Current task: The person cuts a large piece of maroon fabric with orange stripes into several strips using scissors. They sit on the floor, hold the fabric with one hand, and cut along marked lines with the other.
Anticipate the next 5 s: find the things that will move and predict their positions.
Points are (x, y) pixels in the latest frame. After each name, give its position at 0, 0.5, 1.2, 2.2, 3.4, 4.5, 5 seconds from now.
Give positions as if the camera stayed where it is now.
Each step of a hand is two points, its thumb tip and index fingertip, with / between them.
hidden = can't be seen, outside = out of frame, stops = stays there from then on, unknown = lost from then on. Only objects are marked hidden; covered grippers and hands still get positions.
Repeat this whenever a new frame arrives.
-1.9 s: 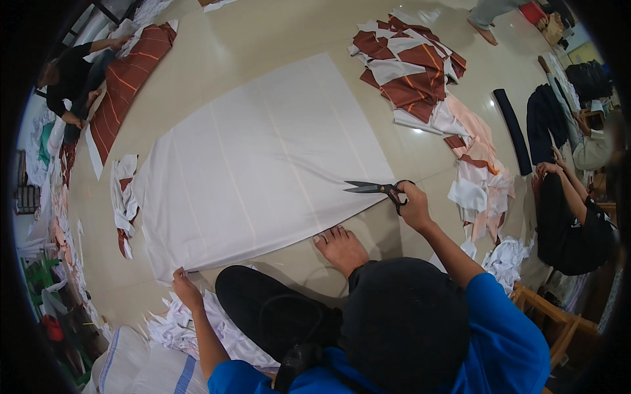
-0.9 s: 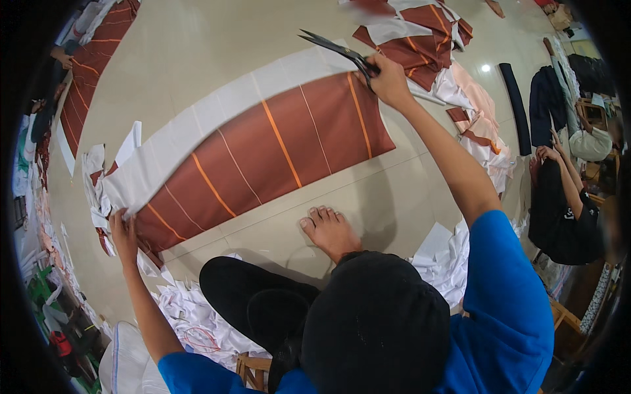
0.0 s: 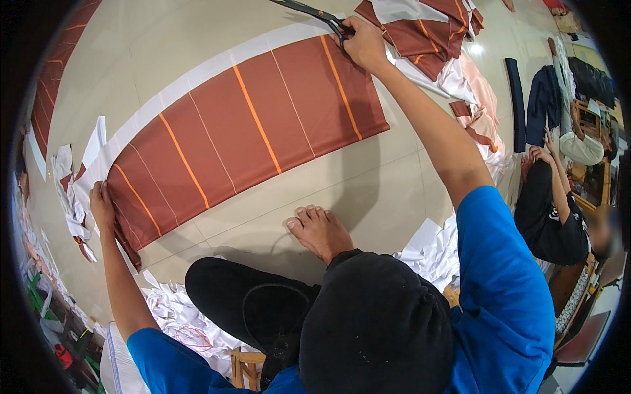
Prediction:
black tailor's scissors: (321, 16) (323, 16) (323, 16) (348, 153) (389, 99) (374, 191) (332, 195)
left hand: (103, 183)/(103, 182) (106, 180)/(105, 178) (108, 172)/(100, 169) (233, 125)/(206, 109) (187, 93)/(184, 90) (257, 136)/(227, 113) (282, 138)/(252, 114)
right hand: (329, 35)/(342, 28) (328, 35)/(341, 28) (330, 34)/(342, 27) (338, 170)/(345, 175) (383, 121)/(392, 124) (370, 204)/(375, 217) (336, 207)/(337, 224)

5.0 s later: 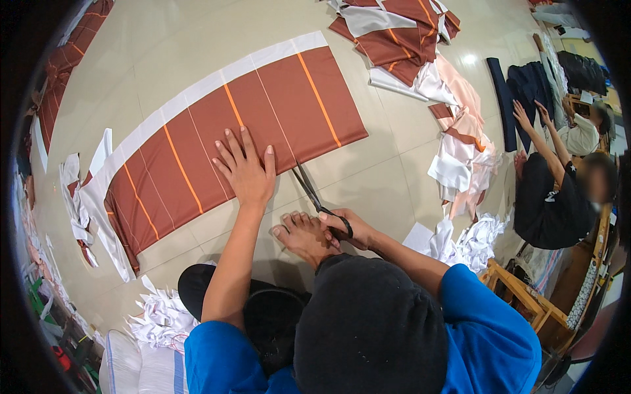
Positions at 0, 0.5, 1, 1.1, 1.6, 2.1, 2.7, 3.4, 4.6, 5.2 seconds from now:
black tailor's scissors: (317, 202) (316, 198) (314, 197) (314, 197) (315, 197) (314, 197) (315, 197) (312, 190) (308, 184) (307, 181)
left hand: (269, 149)/(242, 128) (252, 150)/(224, 131) unknown
right hand: (321, 212)/(325, 231) (311, 214)/(322, 226) (308, 213)/(324, 227) (308, 213)/(324, 227) (309, 214)/(325, 227) (310, 215)/(323, 229) (310, 215)/(324, 229) (307, 209)/(321, 222) (302, 202)/(316, 217) (300, 199)/(315, 213)

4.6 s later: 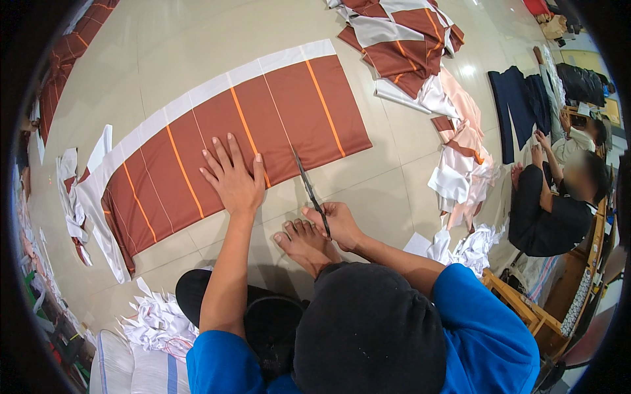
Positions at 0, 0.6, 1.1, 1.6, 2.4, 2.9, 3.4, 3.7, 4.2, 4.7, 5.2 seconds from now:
black tailor's scissors: (310, 190) (309, 187) (306, 180) (306, 178) (300, 167) (299, 163) (298, 160) (298, 159) (295, 152) (294, 150) (291, 143)
right hand: (304, 208)/(317, 224) (302, 205)/(316, 219) (300, 200)/(314, 211) (300, 200)/(313, 211) (295, 189)/(309, 202) (292, 182)/(310, 196) (291, 179)/(308, 192) (292, 180)/(308, 193) (288, 172)/(299, 183) (286, 170)/(302, 184) (283, 162)/(295, 174)

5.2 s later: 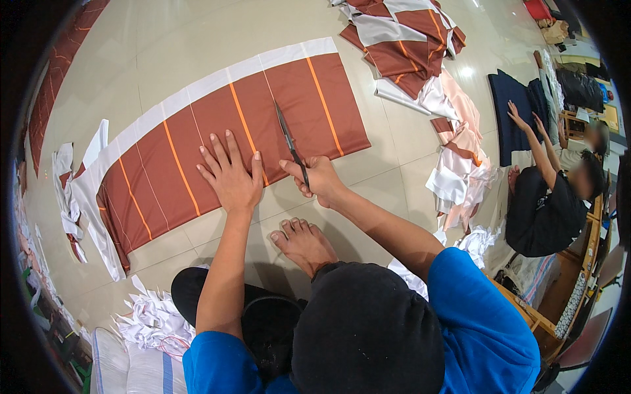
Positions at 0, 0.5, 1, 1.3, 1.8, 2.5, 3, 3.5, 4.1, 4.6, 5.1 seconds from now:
black tailor's scissors: (290, 143) (288, 136) (287, 134) (285, 128) (285, 127) (282, 120) (281, 118) (280, 113) (278, 109) stops
right hand: (282, 162)/(293, 174) (278, 154)/(294, 167) (279, 154)/(294, 166) (276, 146)/(290, 156) (277, 146)/(290, 157) (274, 138)/(287, 148) (273, 137)/(287, 147) (272, 133)/(288, 141) (270, 126)/(281, 136) (271, 129)/(282, 137) (270, 122)/(280, 131)

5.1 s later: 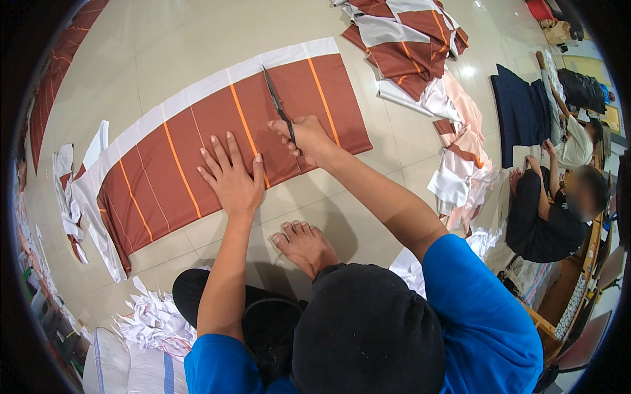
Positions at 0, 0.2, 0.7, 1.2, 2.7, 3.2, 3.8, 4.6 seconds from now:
black tailor's scissors: (278, 105) (278, 106) (276, 99) (275, 99) (313, 60) (402, 24) (218, 93) (303, 57)
short maroon striped fabric strip: hidden hidden hidden hidden (317, 110) (369, 44) (432, 42) (432, 42)
right hand: (271, 124)/(281, 133) (271, 125)/(281, 133) (267, 118)/(275, 128) (268, 120)/(278, 127) (313, 92)/(332, 88) (394, 27)/(402, 29) (245, 110)/(248, 96) (322, 74)/(328, 64)

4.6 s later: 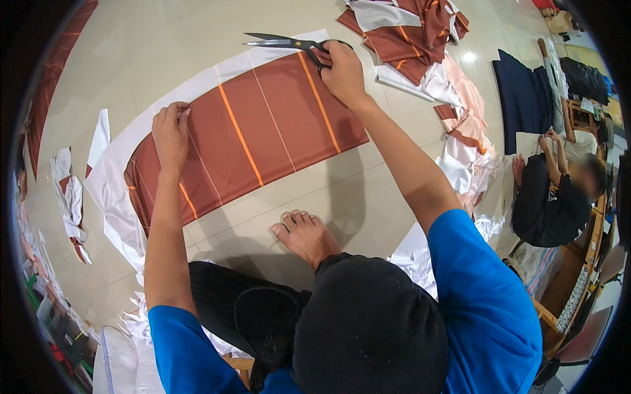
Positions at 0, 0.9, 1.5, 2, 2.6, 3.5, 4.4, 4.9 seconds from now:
black tailor's scissors: (299, 44) (312, 37) (294, 106) (319, 98) (331, 152) (315, 206) stops
left hand: (187, 110)/(184, 104) (190, 102)/(185, 94) (273, 142)/(251, 112) (270, 141)/(243, 114) (267, 141)/(237, 117) (241, 138)/(209, 121) unknown
right hand: (319, 60)/(324, 50) (328, 57)/(332, 46) (299, 127)/(317, 109) (315, 120)/(338, 104) (318, 178)/(332, 174) (317, 220)/(323, 236) (307, 220)/(321, 234) (307, 220)/(323, 235)

